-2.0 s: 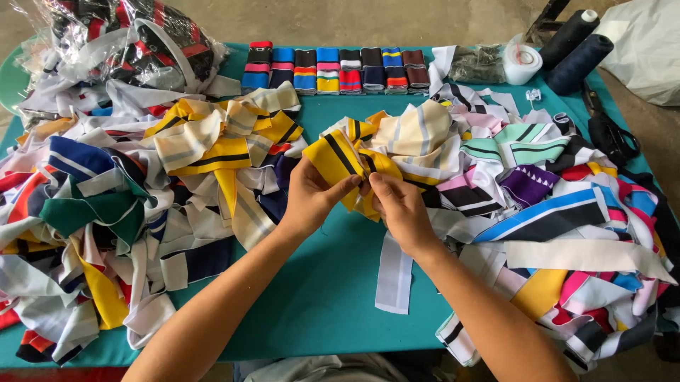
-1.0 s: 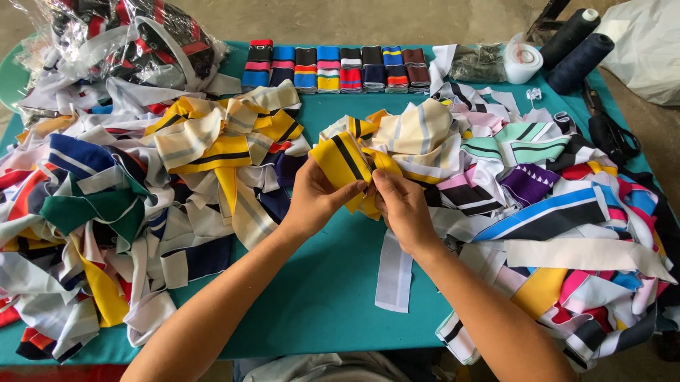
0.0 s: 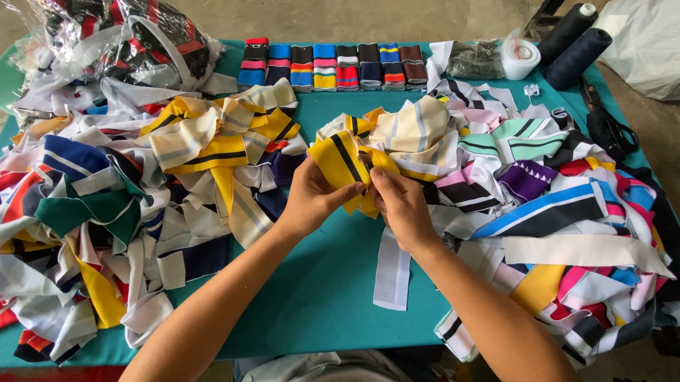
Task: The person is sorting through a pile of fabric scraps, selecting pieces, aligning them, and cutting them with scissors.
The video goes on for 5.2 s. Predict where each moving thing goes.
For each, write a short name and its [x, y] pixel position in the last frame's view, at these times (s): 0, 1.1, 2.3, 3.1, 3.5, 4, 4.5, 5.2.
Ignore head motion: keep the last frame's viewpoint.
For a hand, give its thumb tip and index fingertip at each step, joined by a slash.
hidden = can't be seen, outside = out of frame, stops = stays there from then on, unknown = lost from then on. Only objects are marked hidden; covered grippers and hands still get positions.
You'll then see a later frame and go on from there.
red-handled thread snips: [370, 167] [370, 167] [373, 168] [375, 170] [375, 169] [378, 172] [379, 173] [381, 177]
left hand: [366, 184]/[353, 160] [369, 189]/[357, 159] [368, 192]/[358, 163] [370, 196]/[363, 168] [369, 196]/[362, 168] [372, 200]/[365, 169] [373, 204]/[368, 173] [375, 209]/[372, 180]

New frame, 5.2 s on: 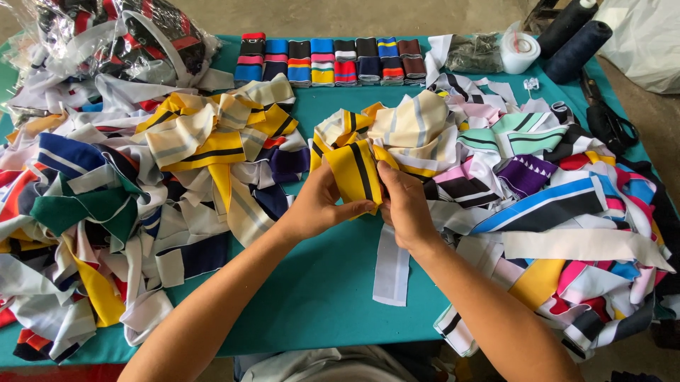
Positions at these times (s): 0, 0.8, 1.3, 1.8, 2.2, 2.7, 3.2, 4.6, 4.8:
yellow fabric with black stripes: [355, 172] [356, 173] [357, 172] [351, 171] [350, 191] [357, 183] [342, 177] stops
red-handled thread snips: [379, 173] [381, 173] [381, 173] [406, 147] [385, 167] [400, 167] [396, 156] [364, 173] [360, 173]
left hand: [374, 206]/[370, 177] [373, 210]/[370, 174] [373, 209]/[371, 168] [370, 201]/[368, 152] [371, 207]/[368, 183] [324, 153]/[381, 181] [352, 153]/[354, 179] [341, 159]/[337, 146] [347, 160]/[340, 149]
right hand: [377, 154]/[374, 187] [381, 159]/[377, 189] [380, 161]/[380, 192] [406, 143]/[393, 167] [353, 175]/[359, 181] [362, 177]/[372, 193] [375, 166]/[374, 162] [371, 163]/[358, 197] [364, 169]/[355, 201]

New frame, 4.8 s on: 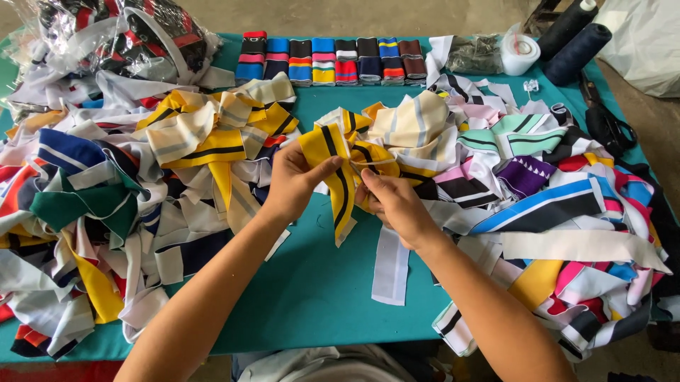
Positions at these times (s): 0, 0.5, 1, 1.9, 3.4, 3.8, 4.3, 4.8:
yellow fabric with black stripes: [340, 172] [343, 169] [345, 168] [346, 168] [353, 173] stops
red-handled thread snips: [361, 172] [367, 161] [368, 160] [370, 162] [379, 169] [382, 173] stops
left hand: [348, 159]/[341, 148] [361, 163]/[351, 153] [362, 164]/[352, 153] [371, 172]/[359, 163] [378, 188]/[370, 166] [377, 189]/[370, 169] stops
right hand: [365, 168]/[356, 200] [370, 165]/[366, 194] [371, 162]/[367, 195] [372, 161]/[366, 194] [378, 155]/[372, 190] stops

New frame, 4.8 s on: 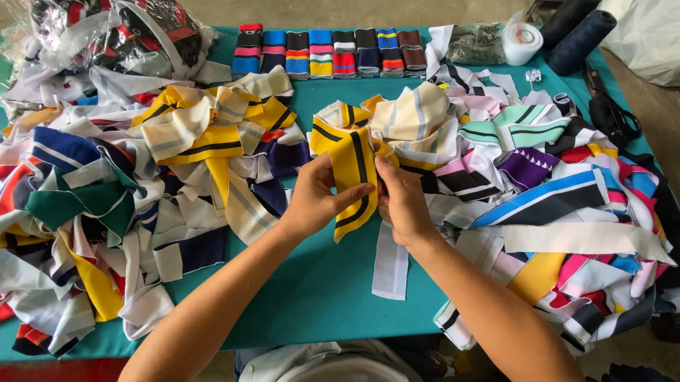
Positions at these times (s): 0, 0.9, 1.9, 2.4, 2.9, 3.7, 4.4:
red-handled thread snips: [379, 170] [382, 170] [390, 155] [391, 165] [382, 162] [408, 144] [364, 167]
left hand: [374, 187]/[366, 168] [377, 191]/[369, 171] [373, 222]/[375, 183] [305, 125]/[360, 158] [356, 153]/[355, 164] [350, 150]/[351, 155] [351, 160]/[341, 146]
right hand: [373, 148]/[371, 183] [379, 152]/[376, 187] [358, 162]/[364, 169] [359, 179]/[374, 197] [350, 167]/[361, 178] [396, 139]/[388, 143] [362, 157]/[375, 198]

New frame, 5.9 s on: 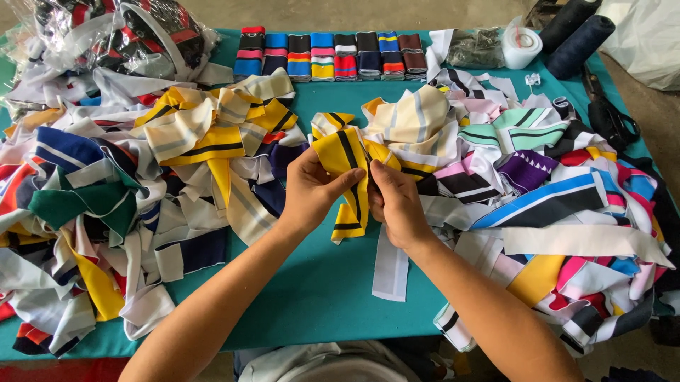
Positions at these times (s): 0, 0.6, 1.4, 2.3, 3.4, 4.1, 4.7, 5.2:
red-handled thread snips: [371, 164] [371, 162] [370, 164] [377, 169] [384, 174] stops
left hand: [367, 169]/[354, 154] [367, 172]/[356, 155] [367, 173]/[354, 153] [376, 185]/[364, 153] [377, 196]/[367, 156] [382, 201]/[372, 163] [381, 204]/[371, 164] [380, 210]/[372, 167]
right hand: [372, 157]/[375, 200] [374, 156]/[377, 198] [376, 156]/[379, 194] [378, 156]/[384, 188] [382, 152]/[386, 185] [386, 150]/[383, 180] [385, 148]/[384, 178] [380, 148]/[380, 179]

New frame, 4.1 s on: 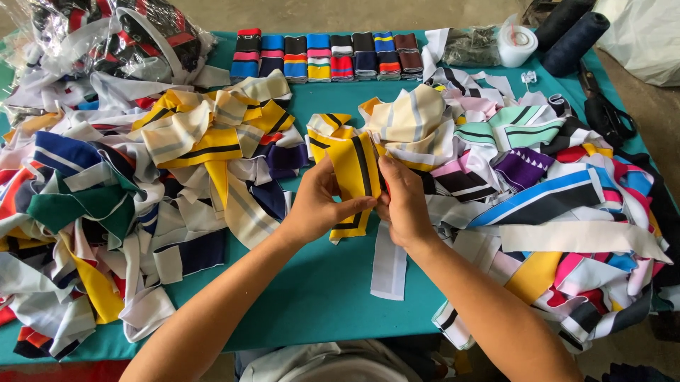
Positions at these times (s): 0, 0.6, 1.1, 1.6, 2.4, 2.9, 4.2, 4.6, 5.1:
yellow fabric with black stripes: [354, 174] [354, 172] [353, 171] [345, 170] [354, 180] [334, 169] [345, 177] [337, 165] [329, 150]
red-handled thread snips: [382, 175] [382, 174] [381, 171] [387, 167] [402, 167] [384, 144] [380, 142] [367, 133] [358, 153]
left hand: [378, 201]/[368, 163] [377, 204]/[366, 164] [376, 210]/[368, 167] [370, 195]/[358, 158] [296, 134]/[352, 161] [329, 96]/[341, 127] [357, 157]/[355, 154] [339, 129]/[336, 120] [334, 133]/[321, 92]
right hand: [381, 150]/[379, 180] [380, 148]/[380, 178] [376, 148]/[377, 178] [389, 147]/[379, 177] [365, 180]/[370, 189] [364, 158]/[371, 161] [358, 153]/[359, 149] [374, 141]/[361, 153] [367, 139]/[365, 184]

